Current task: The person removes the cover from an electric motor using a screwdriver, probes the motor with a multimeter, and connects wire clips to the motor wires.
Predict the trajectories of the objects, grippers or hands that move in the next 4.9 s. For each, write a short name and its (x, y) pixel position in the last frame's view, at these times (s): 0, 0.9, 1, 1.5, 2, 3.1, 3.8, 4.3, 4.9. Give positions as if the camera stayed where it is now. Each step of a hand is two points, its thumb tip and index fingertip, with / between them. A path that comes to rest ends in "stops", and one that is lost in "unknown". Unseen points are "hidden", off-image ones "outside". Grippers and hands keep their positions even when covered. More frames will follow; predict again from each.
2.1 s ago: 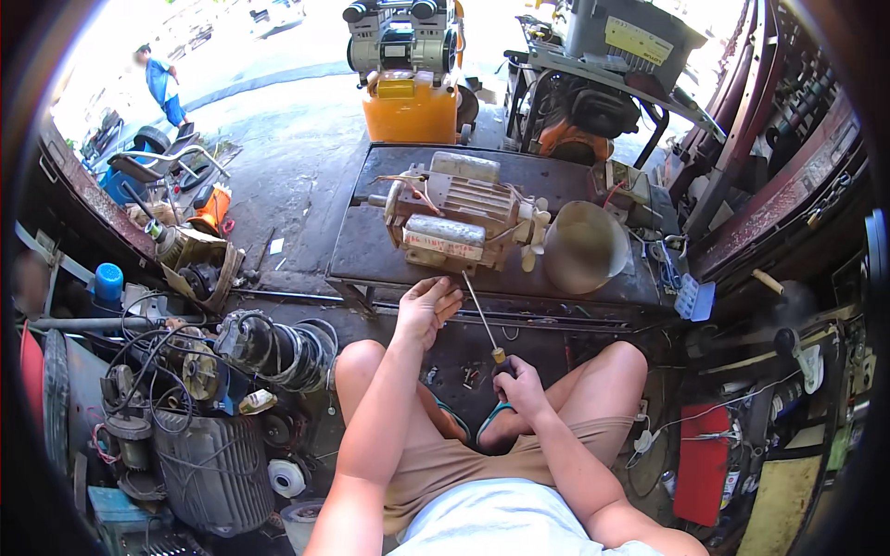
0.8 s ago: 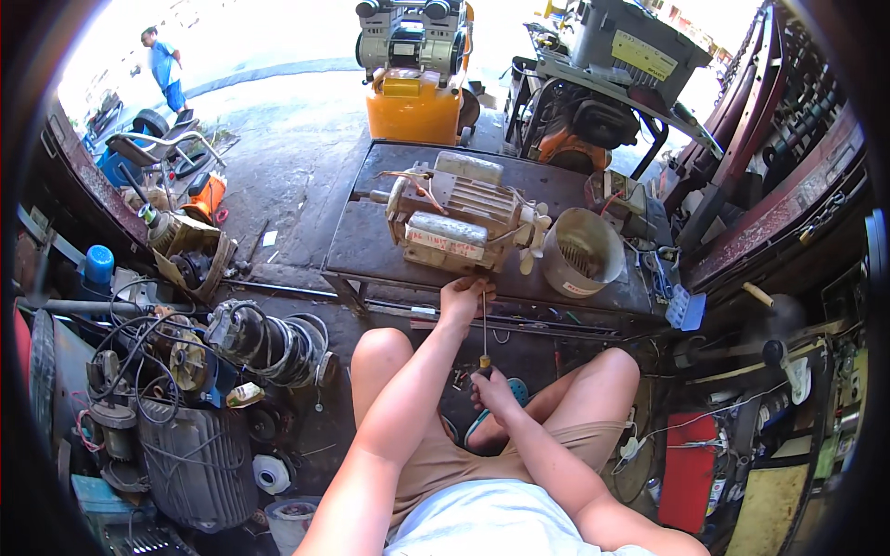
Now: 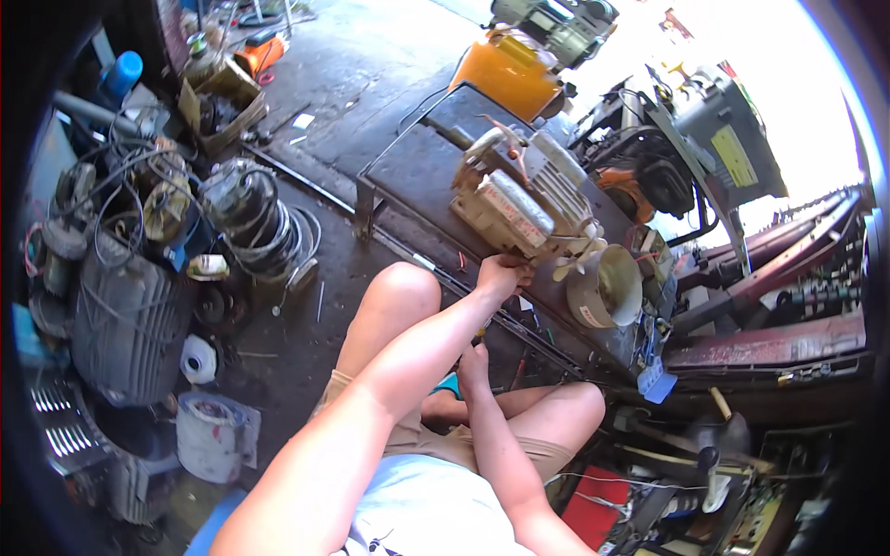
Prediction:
screwdriver with black and yellow handle: (481, 332) hidden hidden hidden hidden (478, 333) (472, 336) (487, 315) (469, 305)
left hand: (528, 267)/(529, 265) (534, 268)/(535, 268) (534, 272)/(535, 272) (535, 269)/(537, 268) (535, 268)/(536, 265) (521, 282)/(517, 278) (524, 276)/(528, 263) (504, 236)/(535, 204) (489, 232)/(517, 198)
right hand: (461, 333)/(460, 331) (457, 339)/(461, 329) (457, 341)/(462, 331) (467, 333)/(464, 333) (467, 334)/(460, 330) (481, 340)/(470, 334) (479, 338)/(463, 331) (475, 339)/(462, 333) (460, 328)/(448, 322)

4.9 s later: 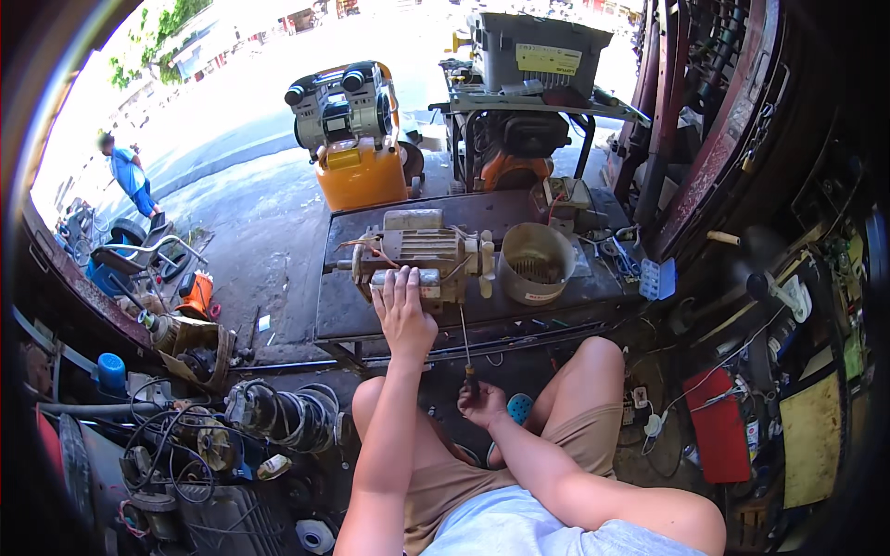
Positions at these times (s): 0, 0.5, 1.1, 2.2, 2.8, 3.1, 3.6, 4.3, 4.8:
screwdriver with black and yellow handle: (467, 359) (512, 347) (516, 299) (496, 263) stops
ribbed electric motor: (416, 260) (430, 249) (435, 249) (418, 263) (415, 265) (416, 266) (415, 263) stops
round metal fan cover: (535, 263) (535, 263) (535, 263) (535, 263) (535, 263) (535, 263) (535, 263) (549, 257) (519, 214)
analog multimeter: (567, 195) (567, 195) (567, 195) (567, 195) (577, 190) (578, 186) (713, 166) (828, 250) (694, 348)
left hand: (418, 308)/(413, 271) (461, 284)/(423, 262) (458, 284)/(423, 259) (394, 296)/(382, 236) (389, 303)/(383, 242) (388, 303)/(382, 243) (386, 298)/(381, 238) (541, 292)/(529, 264) (517, 245)/(509, 238)
right hand: (480, 378)/(466, 381) (518, 375)/(510, 378) (513, 304)/(519, 310) (575, 217)/(576, 222) (563, 196)/(601, 191) (563, 197)/(598, 188) (718, 184)/(704, 175) (811, 301)/(818, 239) (658, 391)/(682, 339)

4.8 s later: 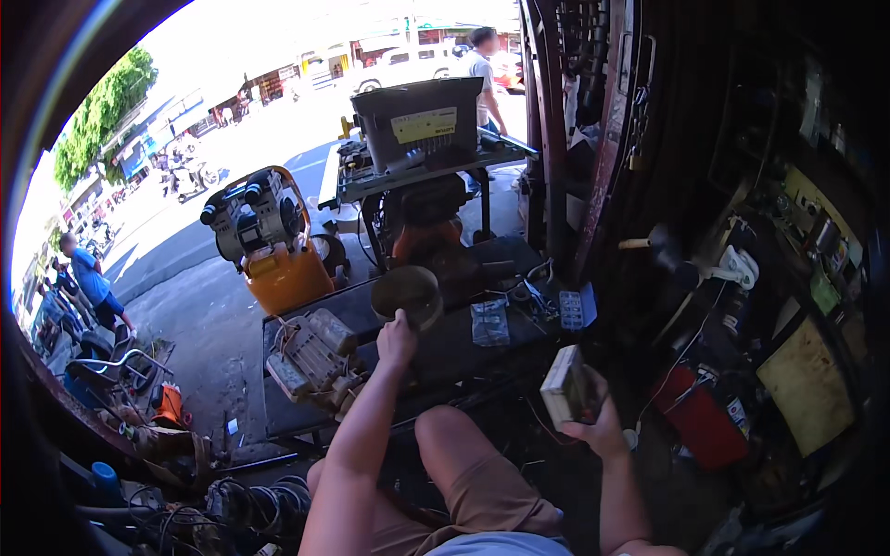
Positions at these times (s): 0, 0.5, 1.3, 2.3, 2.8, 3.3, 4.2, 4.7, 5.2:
round metal fan cover: (406, 297) (387, 292) stops
analog multimeter: (569, 388) (487, 373) (430, 310) (425, 346) stops
test probe with black lead: hidden hidden hidden (446, 282) (406, 348) (377, 376) (360, 445) (326, 453) (284, 396)
test probe with red lead: hidden hidden hidden (447, 293) (414, 357) (391, 379) (370, 445) (335, 454) (296, 399)
left hand: (411, 326)/(403, 321) (463, 352)/(458, 363) (402, 310)/(431, 315) (426, 360)/(428, 361) (415, 358)/(441, 353) (386, 365)/(399, 346) (353, 441)/(378, 432) (299, 442)/(308, 436) (254, 389)/(258, 390)
right hand: (564, 429)/(585, 368) (483, 409)/(506, 354) (515, 371)/(517, 380) (447, 297)/(437, 260) (406, 364)/(373, 338) (504, 357)/(503, 351) (383, 435)/(378, 442) (353, 466)/(345, 458) (312, 409)/(305, 400)

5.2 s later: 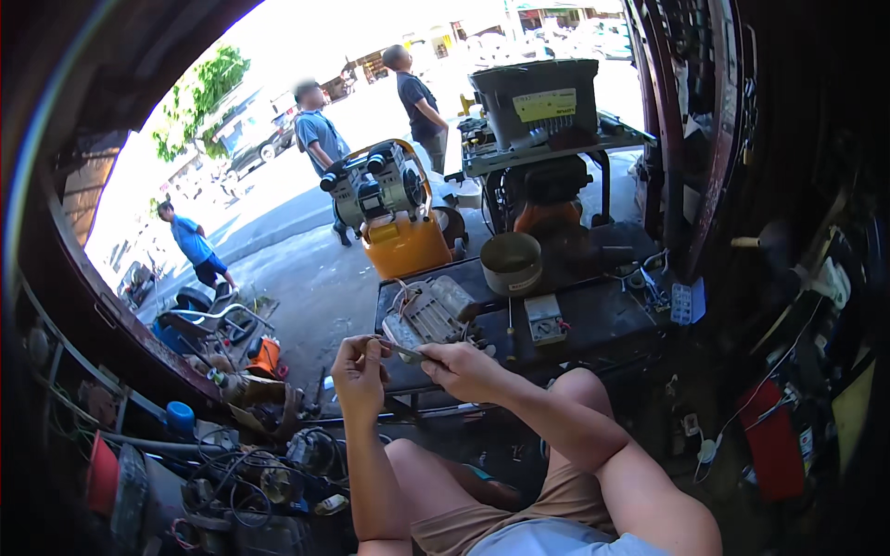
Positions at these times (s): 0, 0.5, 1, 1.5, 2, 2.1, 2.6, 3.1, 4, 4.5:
test probe with black lead: (402, 350) (423, 328) (402, 329) (403, 358) (386, 346) (389, 344) (387, 345) (375, 344) (393, 334) (382, 338)
test probe with red lead: (413, 354) (437, 336) (452, 347) (435, 351) (497, 302) (516, 280) (505, 314) (487, 323) (411, 273) (391, 277)
left hand: (372, 341)/(375, 343) (397, 310)/(398, 314) (398, 316)/(396, 320) (415, 330)/(405, 318) (399, 327)/(393, 325) stops
right hand: (428, 366)/(421, 357) (448, 349)/(440, 340) (441, 349)/(437, 355) (438, 361)/(426, 338) (496, 305)/(486, 285) (506, 292)/(502, 271) (485, 308)/(479, 305) (475, 317)/(475, 308) (398, 279)/(403, 274) (385, 283)/(392, 276)

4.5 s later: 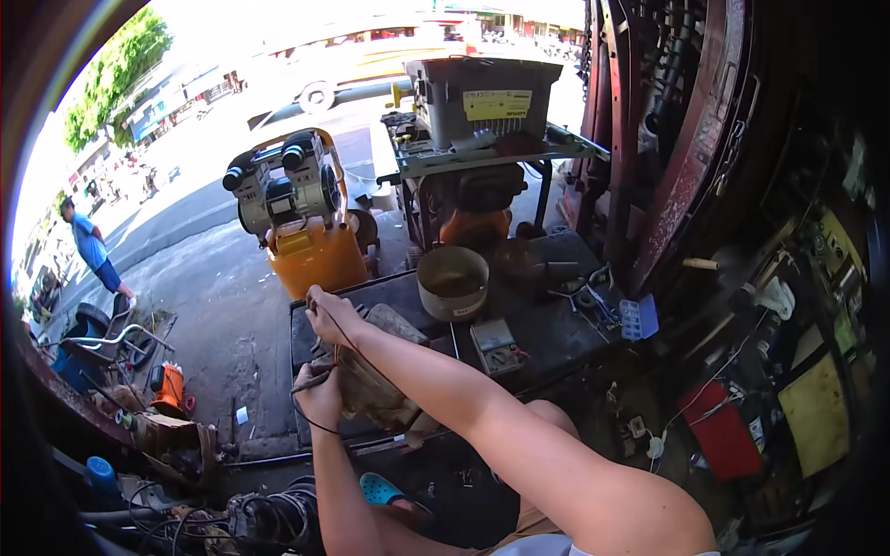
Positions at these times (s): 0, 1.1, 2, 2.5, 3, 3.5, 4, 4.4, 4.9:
test probe with black lead: (311, 382) (319, 385) (312, 387) (310, 388) (309, 387) (327, 398) hidden hidden hidden
test probe with red lead: (314, 302) (460, 349) (449, 374) (448, 376) (448, 374) (459, 362) (454, 279) (563, 265) (544, 283)
left hand: (335, 365)/(329, 367) (337, 362)/(333, 364) (337, 365)/(333, 364) (336, 366)/(333, 366) (336, 366)/(332, 366) (314, 366)/(316, 361) (339, 370)/(315, 346) (340, 367)/(319, 353) (345, 380)/(318, 361)
right hand: (308, 310)/(315, 301) (425, 334)/(413, 332) (423, 376)/(422, 373) (423, 376)/(421, 373) (422, 376)/(421, 374) (425, 351)/(415, 367) (499, 279)/(490, 280) (572, 267)/(562, 278) (524, 282)/(537, 262)

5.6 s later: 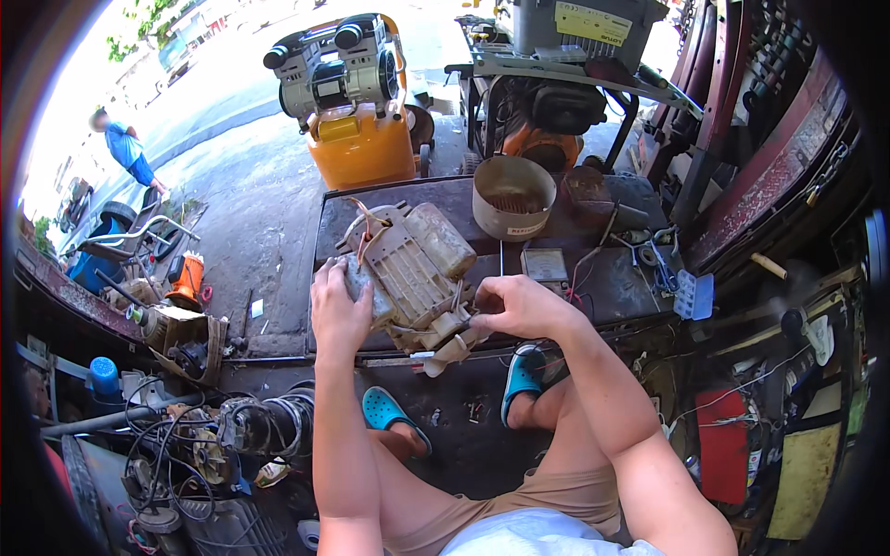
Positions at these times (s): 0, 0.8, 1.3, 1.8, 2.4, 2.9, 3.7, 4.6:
ribbed electric motor: (410, 274) (408, 272) (407, 263) (411, 260) (409, 262) (425, 275) (432, 273) (416, 282)
left hand: (366, 286)/(341, 263) (367, 280)/(338, 252) (348, 298)/(337, 298) (334, 283)/(331, 252) (342, 313)/(333, 277) (379, 364)/(380, 335) (413, 350)/(416, 361) (394, 359)/(403, 359)
right hand: (478, 321)/(484, 304) (443, 299)/(479, 254) (450, 231)/(463, 210) (384, 336)/(383, 286) (417, 317)/(402, 278) (400, 320)/(430, 260) (423, 254)/(430, 220) (425, 259)/(433, 224)

